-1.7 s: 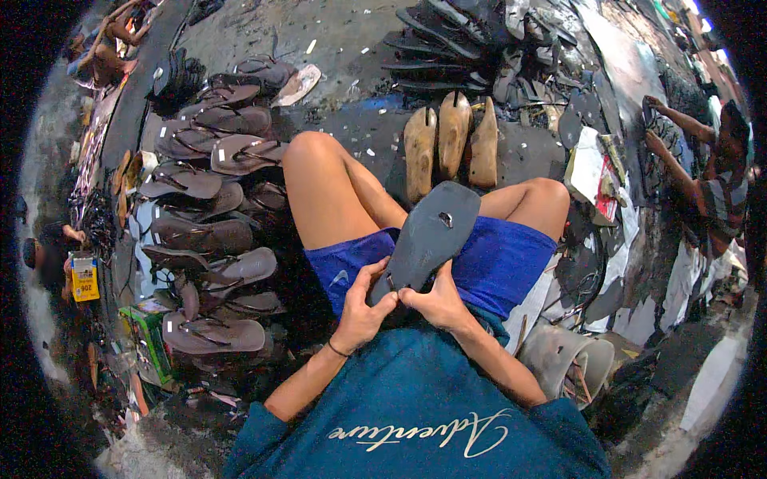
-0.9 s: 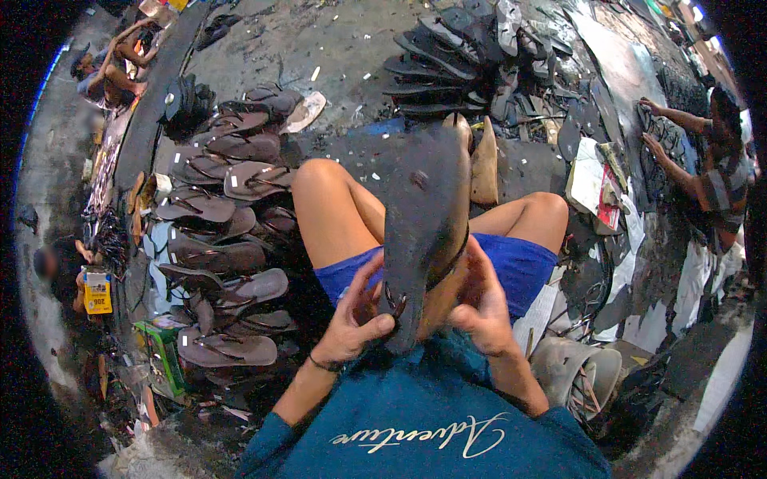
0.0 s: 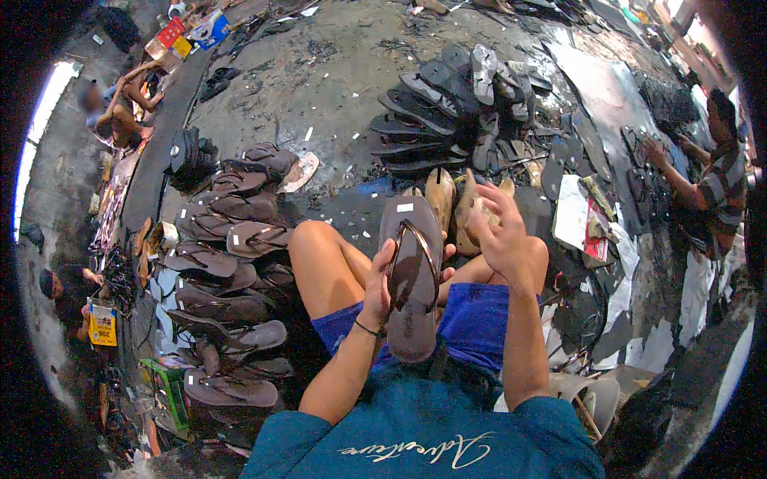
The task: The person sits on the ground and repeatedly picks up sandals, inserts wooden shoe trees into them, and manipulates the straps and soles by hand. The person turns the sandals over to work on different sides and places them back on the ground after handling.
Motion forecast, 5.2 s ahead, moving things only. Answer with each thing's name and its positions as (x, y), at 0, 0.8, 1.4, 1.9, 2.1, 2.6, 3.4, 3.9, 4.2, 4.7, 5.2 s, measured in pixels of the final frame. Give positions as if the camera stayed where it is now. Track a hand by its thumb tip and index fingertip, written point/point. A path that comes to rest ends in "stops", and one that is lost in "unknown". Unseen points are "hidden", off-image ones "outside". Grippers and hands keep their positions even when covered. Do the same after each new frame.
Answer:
brown flip-flop with dark sole: (411, 278) (401, 277) (457, 98) hidden hidden hidden hidden hidden hidden hidden hidden
brown flip-flop with dark sole: hidden hidden hidden (351, 255) (368, 330) (389, 384) (366, 310) (366, 304) (356, 300) (362, 300) (333, 294)
wooden shoe last: (440, 199) (440, 199) (440, 199) (440, 199) (440, 199) (440, 199) (444, 214) (377, 316) (364, 302) (375, 305) (348, 299)
left hand: (382, 237)/(434, 235) (418, 318)/(406, 286) (182, 354)/(149, 360) (325, 239)/(317, 222) (358, 340)/(353, 306) (382, 399)/(393, 370) (375, 310)/(381, 285) (337, 291)/(384, 278) (334, 293)/(363, 278) (342, 299)/(383, 283) (302, 300)/(337, 278)
right hand: (471, 216)/(479, 191) (389, 231)/(381, 218) (457, 115)/(470, 108) (400, 317)/(399, 292) (401, 357)/(397, 308) (430, 408)/(403, 378) (457, 228)/(447, 225) (394, 369)/(413, 325) (372, 342)/(395, 305) (378, 325)/(393, 278) (375, 365)/(391, 309)

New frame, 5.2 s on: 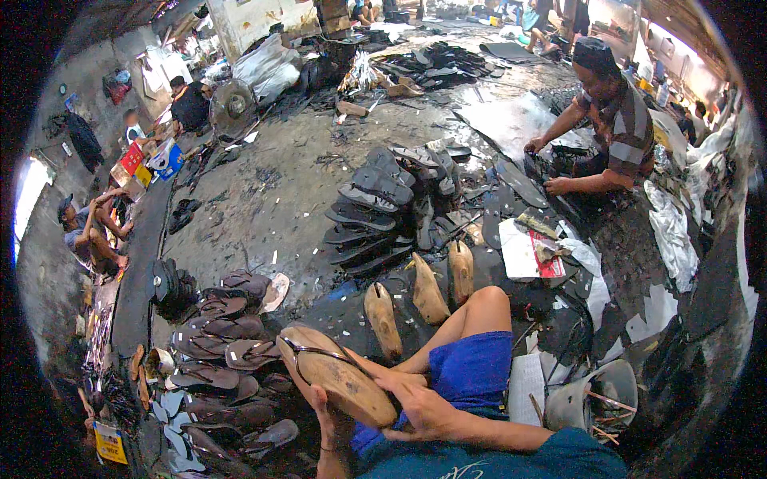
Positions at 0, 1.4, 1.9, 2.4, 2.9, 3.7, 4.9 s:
brown flip-flop with dark sole: (330, 381) (396, 369) (431, 392) (426, 360) (389, 373) (209, 396) (209, 396)
wooden shoe last: (340, 376) (418, 379) (456, 400) (455, 360) (404, 382) (396, 296) (392, 296)
left hand: (304, 387)/(330, 369) (391, 397)/(375, 377) (414, 436)/(420, 451) (390, 429)/(394, 389) (388, 426)/(371, 399) (186, 416)/(168, 412) (393, 445)/(386, 419)
right hand: (381, 428)/(378, 378) (450, 412)/(414, 371) (502, 424)/(461, 392) (444, 413)/(434, 359) (394, 423)/(407, 374) (400, 311)/(404, 292) (424, 436)/(396, 405)

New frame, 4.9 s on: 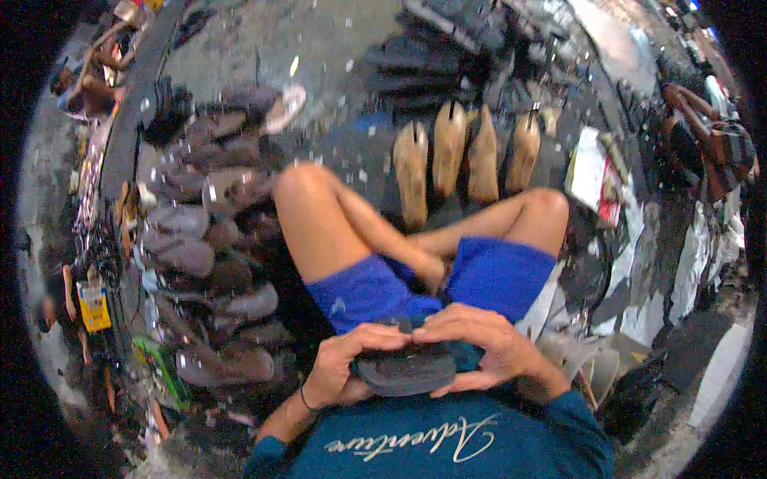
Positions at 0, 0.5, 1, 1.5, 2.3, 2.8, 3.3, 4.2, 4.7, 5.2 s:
brown flip-flop with dark sole: (407, 362) (407, 384) (401, 378) (368, 283) (352, 257) (346, 269) (349, 222) (408, 317) (406, 307) (352, 270)
wooden shoe last: (411, 172) (411, 172) (411, 172) (422, 187) (373, 308) (362, 273) (370, 220) (383, 345) (379, 364) (376, 287)
left hand: (396, 373)/(398, 340) (401, 409)/(413, 377) (396, 394)/(391, 378) (375, 284)/(387, 256) (313, 258)/(364, 235) (317, 261)/(360, 236) (381, 245)/(359, 202) (334, 432)/(364, 292) (323, 445)/(362, 308) (431, 353)/(328, 235)
right hand: (440, 378)/(422, 331) (439, 403)/(425, 375) (430, 396)/(419, 376) (444, 193)/(436, 183) (405, 352)/(423, 303) (389, 327)/(404, 276) (389, 281)/(425, 233) (431, 338)/(398, 329) (421, 368)/(405, 377) (392, 379)/(409, 279)

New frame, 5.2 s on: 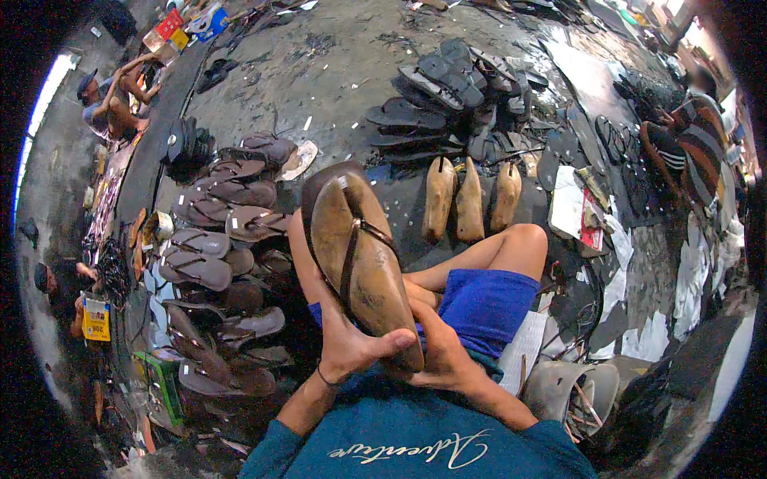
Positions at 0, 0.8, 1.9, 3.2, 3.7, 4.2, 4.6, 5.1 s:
brown flip-flop with dark sole: (350, 266) (439, 319) (402, 284) (201, 225) stops
brown flip-flop with dark sole: hidden hidden hidden (416, 128) (381, 232) (405, 364) (400, 367) (375, 302)
wooden shoe last: (366, 269) (472, 343) hidden (401, 218) stops
left hand: (412, 334)/(333, 249) (409, 367)/(415, 378) (383, 338)/(383, 308) (350, 240)/(351, 228) (376, 219)/(361, 193) (399, 386)/(412, 348) (388, 388)/(397, 369) (381, 312)/(376, 289)
right hand: (385, 381)/(399, 294) (514, 369)/(461, 327) (394, 339)/(413, 285) (432, 143)/(436, 138) (416, 287)/(411, 267) (450, 394)/(416, 356) (439, 400)/(410, 365) (491, 199)/(514, 192)

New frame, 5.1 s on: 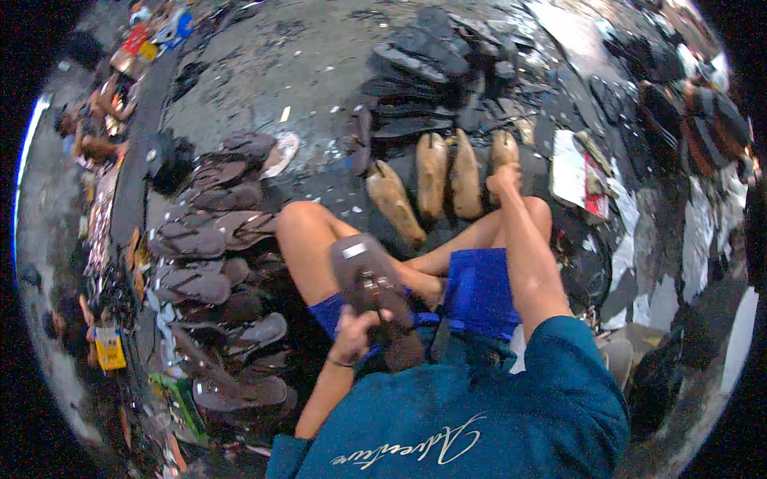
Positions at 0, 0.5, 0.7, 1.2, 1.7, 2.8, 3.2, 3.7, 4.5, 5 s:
brown flip-flop with dark sole: (375, 299) (354, 257) (366, 293) (361, 244) (337, 281) (385, 309) (340, 278) (443, 314) (463, 304) (405, 283)
wooden shoe last: (505, 162) (417, 310) (379, 294) (374, 244) (352, 282) (364, 365) (355, 288) (474, 336) (500, 339) (436, 296)
left hand: (382, 310)/(375, 285) (344, 252)/(375, 237) (335, 282)/(379, 262) (363, 276)/(373, 242) (306, 298)/(351, 257) (334, 396)/(354, 329) (386, 343)/(319, 267) (420, 330)/(417, 338) (415, 356)/(427, 322) (397, 335)/(385, 300)
right hand: (488, 172)/(512, 163) (456, 337)/(448, 309) (398, 339)/(413, 295) (384, 310)/(400, 263) (391, 354)/(406, 281) (412, 360)/(399, 357) (398, 381)/(409, 295) (510, 351)/(461, 305) (484, 402)/(456, 298) (398, 331)/(424, 275)

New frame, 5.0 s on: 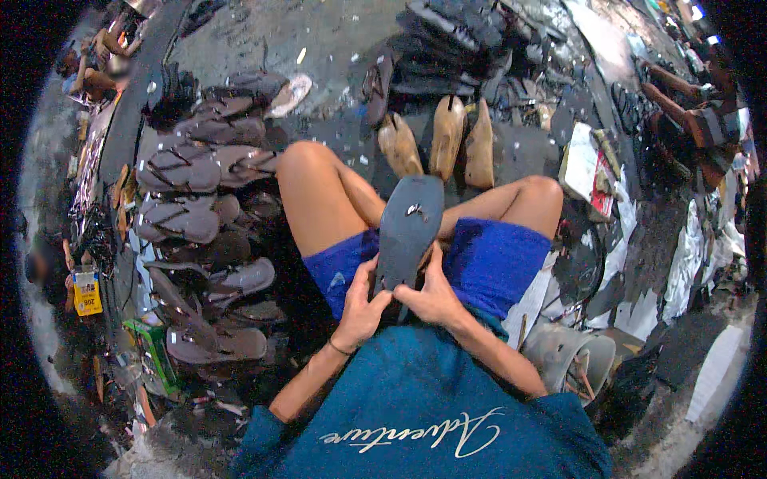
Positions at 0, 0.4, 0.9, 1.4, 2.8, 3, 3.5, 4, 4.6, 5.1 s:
brown flip-flop with dark sole: (406, 239) (364, 203) (176, 205) stops
brown flip-flop with dark sole: (378, 89) (378, 89) (378, 89) (333, 141) (389, 317) (386, 321) (384, 323) (384, 326) (386, 321) (392, 300)
wooden shoe last: (453, 252) (406, 210) (509, 126) stops
left hand: (392, 294)/(383, 255) (327, 173)/(332, 156) (186, 251)/(170, 232) (308, 165)/(302, 148) (379, 357)/(395, 340) (378, 362)/(394, 349) (378, 368)/(393, 357) (372, 368)/(381, 354) (372, 367)/(382, 348) (363, 326)/(354, 302)
right hand: (393, 290)/(427, 234) (423, 257)/(431, 203) (457, 113)/(471, 105) (379, 209)/(380, 188) (433, 358)/(405, 328) (428, 367)/(404, 339) (428, 379)/(402, 346) (431, 389)/(397, 350) (434, 389)/(399, 347) (440, 284)/(433, 224)

